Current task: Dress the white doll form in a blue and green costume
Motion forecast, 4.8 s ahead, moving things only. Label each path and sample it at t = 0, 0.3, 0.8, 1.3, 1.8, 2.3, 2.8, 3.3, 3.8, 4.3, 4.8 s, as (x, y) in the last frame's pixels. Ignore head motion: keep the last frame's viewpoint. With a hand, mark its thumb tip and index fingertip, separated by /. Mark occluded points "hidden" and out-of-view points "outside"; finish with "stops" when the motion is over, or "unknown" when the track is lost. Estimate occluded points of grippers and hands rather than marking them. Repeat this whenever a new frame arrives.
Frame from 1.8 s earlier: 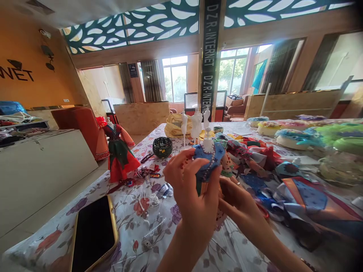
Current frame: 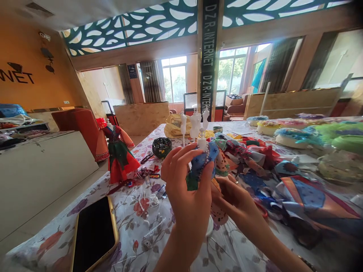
doll form in blue and green costume: (205, 174) (205, 175) (204, 179) (205, 178) (206, 173) (203, 180) (203, 181) (207, 180) (207, 183) (205, 184) (202, 183)
left hand: (207, 162)/(204, 152) (207, 161)/(203, 151) (192, 156)/(183, 145) (202, 159)/(192, 146) (208, 167)/(210, 157) (196, 184)/(191, 180) (209, 201)/(195, 186) (213, 201)/(202, 184) (189, 198)/(176, 194) (167, 180)/(151, 178) (206, 199)/(188, 182)
right hand: (210, 191)/(207, 185) (210, 191)/(207, 183) (211, 191)/(205, 182) (211, 190)/(207, 182) (212, 189)/(207, 182) (206, 194)/(204, 187) (206, 195)/(202, 196) (206, 199)/(201, 196) (199, 204)/(201, 215) (199, 203)/(203, 215) (222, 184)/(216, 178)

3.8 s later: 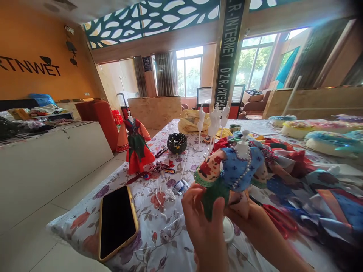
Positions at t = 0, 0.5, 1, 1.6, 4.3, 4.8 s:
doll form in blue and green costume: (234, 186) (231, 186) (234, 184) (235, 182) (157, 127) (176, 131)
left hand: (216, 199)/(202, 194) (195, 179)/(178, 175) (233, 203)/(211, 181) (230, 208)/(231, 210) (162, 140)/(159, 143) (179, 146)/(176, 147)
right hand: (222, 206)/(223, 217) (222, 205)/(226, 217) (255, 190)/(244, 182) (270, 181)/(262, 187) unknown

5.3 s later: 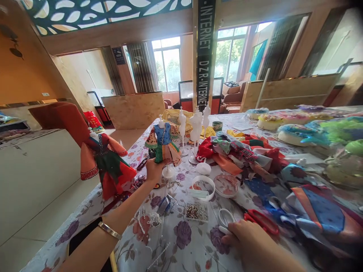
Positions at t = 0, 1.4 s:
left hand: (164, 155)/(163, 157) (138, 168)/(137, 174)

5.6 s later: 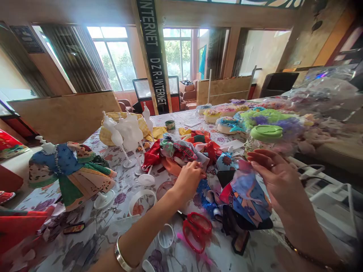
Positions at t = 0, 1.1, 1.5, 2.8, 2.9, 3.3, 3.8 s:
navy patterned sash with ribbons: (209, 199) (207, 198) (201, 192) (177, 247) (171, 248) (149, 259) (144, 243)
blue and orange doll skirt: (248, 195) (238, 189) stops
left hand: (202, 175)/(205, 177) (198, 180)/(205, 180) (199, 174)/(205, 175) (170, 231)/(170, 231) (158, 235)/(159, 236) (144, 246)/(126, 256) (136, 222)/(124, 233)
right hand: (250, 160)/(255, 152) (215, 196)/(205, 193) (211, 187)/(203, 184) (182, 233)/(172, 224) (172, 245)/(170, 235) (167, 240)/(162, 244) (180, 231)/(175, 241)

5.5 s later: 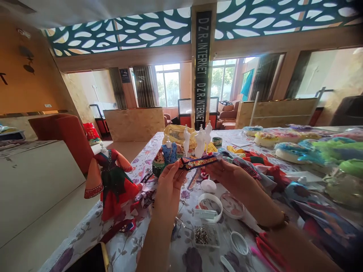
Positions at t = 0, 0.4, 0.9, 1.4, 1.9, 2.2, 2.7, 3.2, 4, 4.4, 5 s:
navy patterned sash with ribbons: (199, 162) (199, 165) (202, 171) (203, 181) (195, 178) (193, 183) (184, 183) (174, 183) (177, 181) (185, 183) (193, 175)
left hand: (178, 163)/(176, 164) (179, 163)/(178, 166) (180, 164)/(179, 166) (190, 166)/(191, 160) (189, 167)/(191, 160) (189, 169)/(190, 160) (177, 166)/(178, 158) (174, 164)/(175, 158) (184, 172)/(174, 153) (189, 192)/(180, 157) (191, 179)/(188, 170)
right hand: (221, 157)/(210, 161) (215, 157)/(211, 159) (219, 155)/(220, 161) unknown

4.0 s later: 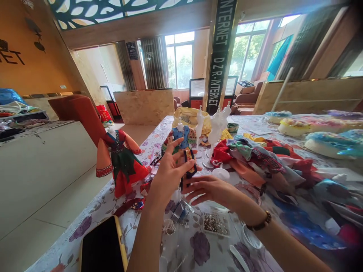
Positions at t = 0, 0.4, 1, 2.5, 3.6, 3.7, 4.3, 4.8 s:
navy patterned sash with ribbons: (188, 168) (197, 171) (207, 163) (191, 171) (196, 165) (196, 165) (206, 177) (199, 182)
left hand: (198, 159)/(185, 137) (202, 183)/(193, 142) (204, 167)/(200, 157) unknown
right hand: (192, 182)/(188, 188) (211, 155)/(207, 157) (206, 165)/(202, 158) (205, 174)/(204, 172) (215, 160)/(215, 156) (215, 160)/(214, 156) (221, 155)/(218, 155) (216, 158)/(213, 158)

